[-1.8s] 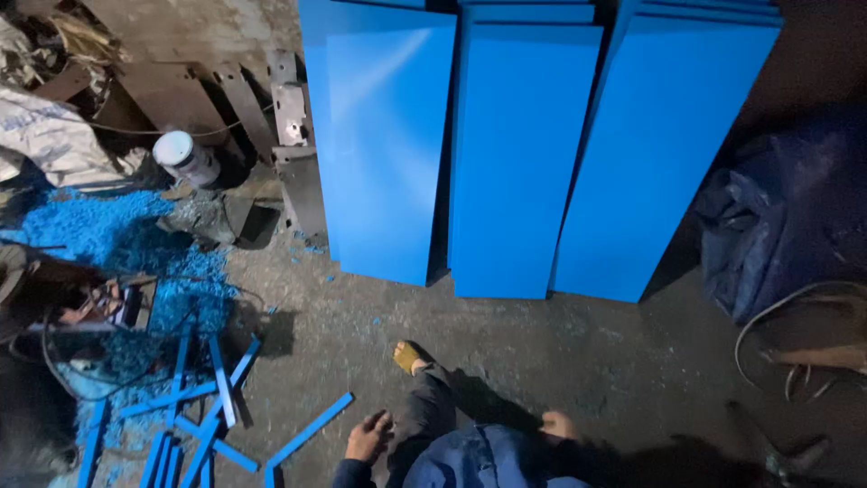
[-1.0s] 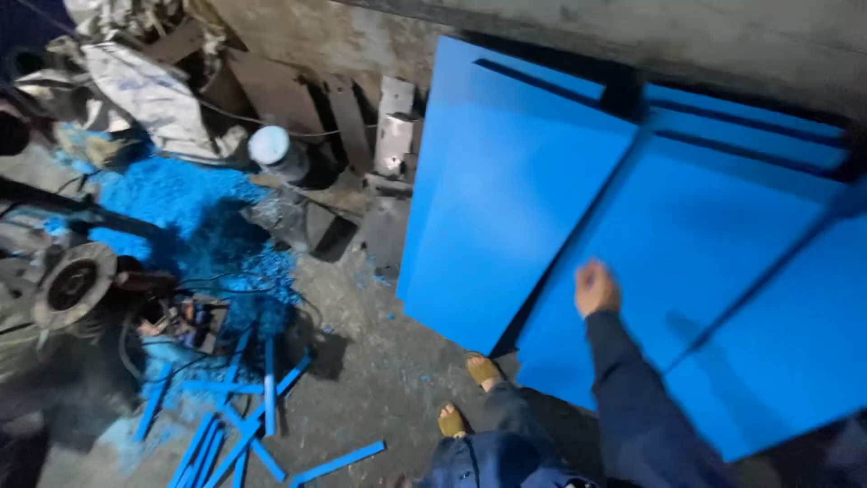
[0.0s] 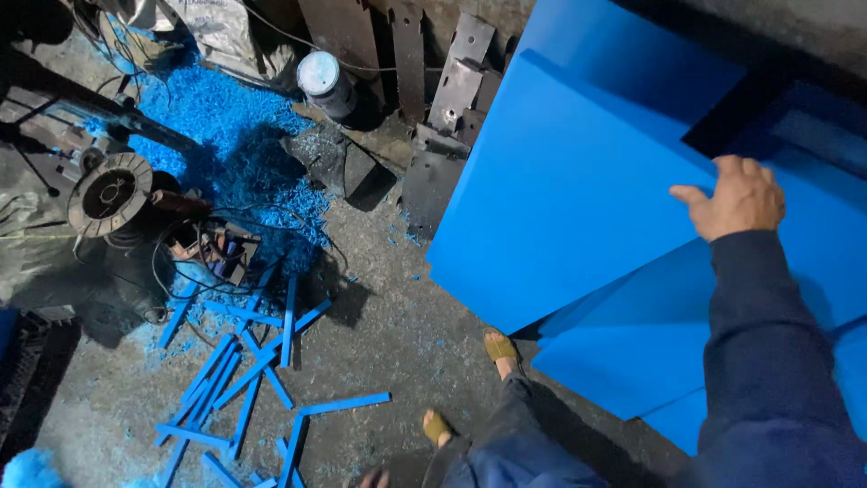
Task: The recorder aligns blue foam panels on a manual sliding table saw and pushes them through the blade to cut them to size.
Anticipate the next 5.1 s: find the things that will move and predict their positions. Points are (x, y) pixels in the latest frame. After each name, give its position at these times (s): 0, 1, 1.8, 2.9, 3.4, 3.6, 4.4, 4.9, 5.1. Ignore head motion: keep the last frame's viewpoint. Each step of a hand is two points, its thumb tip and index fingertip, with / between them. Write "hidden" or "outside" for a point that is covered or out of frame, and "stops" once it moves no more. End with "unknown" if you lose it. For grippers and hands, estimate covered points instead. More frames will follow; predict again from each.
large blue foam panel: (583, 203) (391, 486) (387, 462) outside outside outside outside stops
left hand: (389, 476)/(386, 462) outside outside outside outside unknown
right hand: (680, 194)/(727, 170) outside/(494, 484) (473, 403)/(467, 409) (226, 445)/(248, 443) (161, 486)/(206, 472) (136, 487)/(175, 477) outside outside outside

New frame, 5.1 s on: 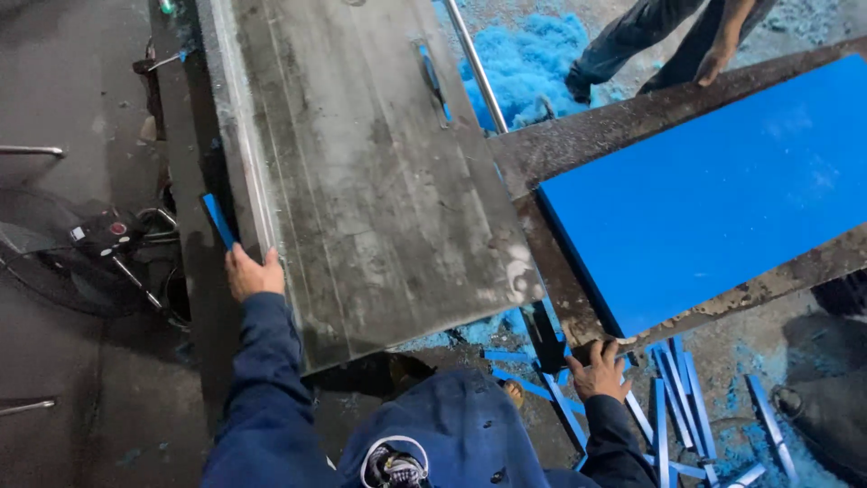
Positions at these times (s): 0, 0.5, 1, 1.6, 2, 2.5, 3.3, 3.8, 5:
rusty sliding saw table: (691, 190) (646, 143) (547, 62) outside stops
left hand: (271, 251)/(232, 244) (277, 224)/(253, 234) (273, 205)/(252, 219) (267, 170)/(246, 183) (272, 169)/(251, 182) (272, 206)/(250, 219) (272, 217)/(249, 232) (278, 215)/(256, 227) (282, 212)/(255, 222)
right hand: (567, 359)/(596, 338) (550, 283)/(582, 270) (505, 185)/(540, 159) (311, 185)/(296, 158) (316, 267)/(301, 262) (452, 245)/(456, 212) (480, 270)/(503, 232) (484, 267)/(505, 227) (485, 265)/(506, 227)

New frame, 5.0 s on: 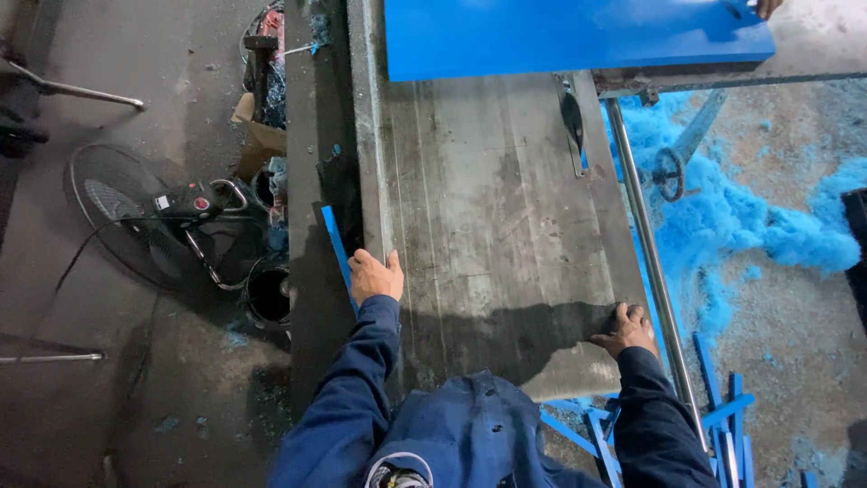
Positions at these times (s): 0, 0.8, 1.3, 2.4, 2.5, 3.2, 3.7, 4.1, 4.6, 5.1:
large blue foam panel: (576, 34) (576, 34) (576, 34) (576, 34) (576, 34) (576, 34) (576, 34) (576, 34) (576, 34) (533, 29)
left hand: (394, 252)/(364, 258) (395, 258)/(364, 262) (389, 259)/(359, 263) (384, 250)/(355, 256) (388, 247)/(357, 252) (390, 243)/(360, 250) (386, 244)/(358, 253) (386, 244)/(357, 251) (383, 237)/(354, 244) (376, 228)/(345, 235)
right hand: (590, 341)/(621, 303) (594, 343)/(624, 302) (589, 340)/(620, 299) (594, 336)/(630, 300) (594, 336)/(630, 300) (597, 332)/(633, 294) (594, 329)/(630, 293) (593, 327)/(629, 292) (532, 219)/(537, 187) (508, 42)/(525, 14)

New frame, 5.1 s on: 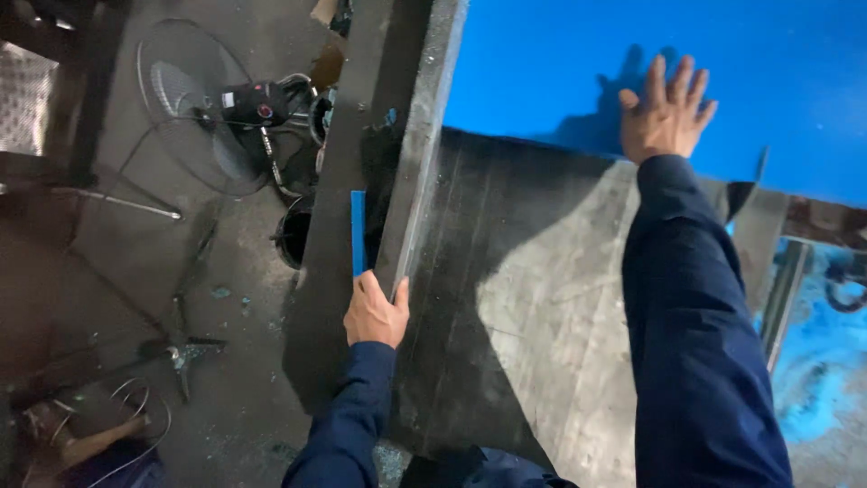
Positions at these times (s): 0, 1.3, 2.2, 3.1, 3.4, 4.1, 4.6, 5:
large blue foam panel: (664, 81) (696, 110) (711, 60) (697, 79) (842, 53) stops
square blue foam piece: hidden hidden hidden hidden (597, 157) outside outside outside
left hand: (403, 280)/(371, 278) (409, 254)/(372, 252) (552, 119)/(541, 74) (536, 143)/(525, 96) (526, 218)/(515, 171) (470, 427)/(435, 395) (442, 405)/(406, 392) (506, 409)/(467, 394)
right hand: (621, 96)/(658, 60) (593, 117)/(632, 81) (603, 134)/(643, 101) (588, 156)/(627, 124) (577, 237)/(618, 204) (631, 483)/(684, 469) outside outside

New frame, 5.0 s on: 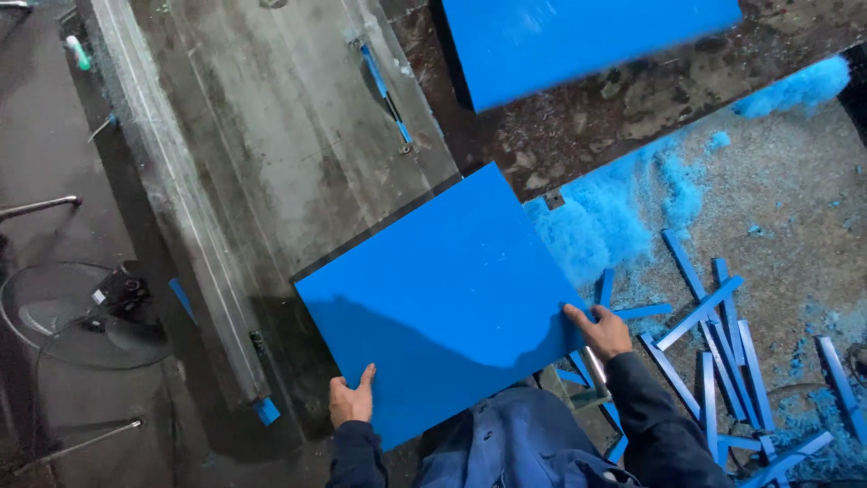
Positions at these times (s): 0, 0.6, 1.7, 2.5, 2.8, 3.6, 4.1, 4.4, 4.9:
square blue foam piece: (440, 305) outside stops
left hand: (370, 367)/(340, 378) (536, 199)/(515, 173) (274, 246)/(243, 249) (276, 248)/(250, 255) stops
right hand: (568, 310)/(591, 313) (608, 262)/(628, 255) (499, 258)/(522, 214) (508, 252)/(529, 207) (508, 254)/(529, 209) (507, 244)/(527, 198) stops

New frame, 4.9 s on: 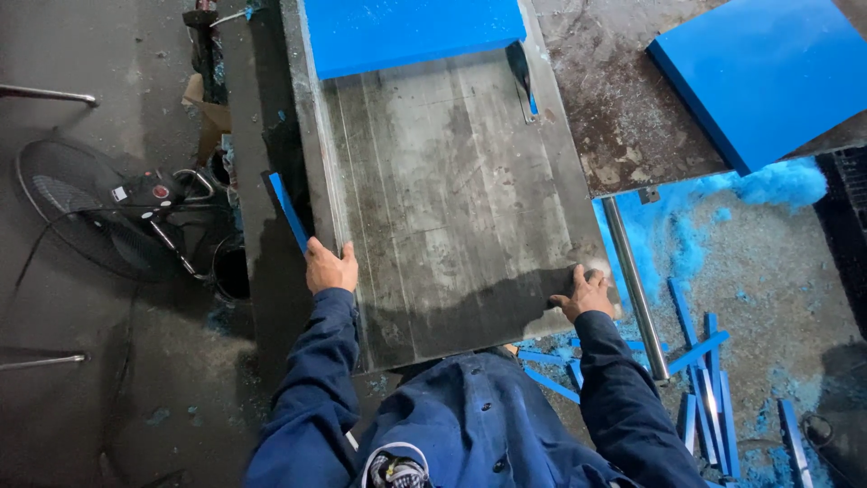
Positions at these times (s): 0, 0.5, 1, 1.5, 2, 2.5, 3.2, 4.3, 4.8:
large blue foam panel: (415, 33) (415, 33) (415, 33) (415, 33) (444, 23) (443, 33) (448, 48) (437, 83) (448, 203)
left hand: (350, 243)/(316, 243) (349, 242)/(314, 239) (353, 238)/(306, 220) (322, 136)/(299, 107) (318, 110)/(300, 78) (311, 93)/(293, 62) (314, 68)/(295, 37) (309, 46)/(289, 12) (363, 117)/(345, 88)
right hand: (552, 302)/(579, 265) (552, 300)/(579, 264) (552, 299)/(579, 262) (504, 223)/(516, 205) (420, 24)/outside (406, 4)/outside (404, 18)/outside (409, 67)/(426, 40) (446, 219)/(462, 184)

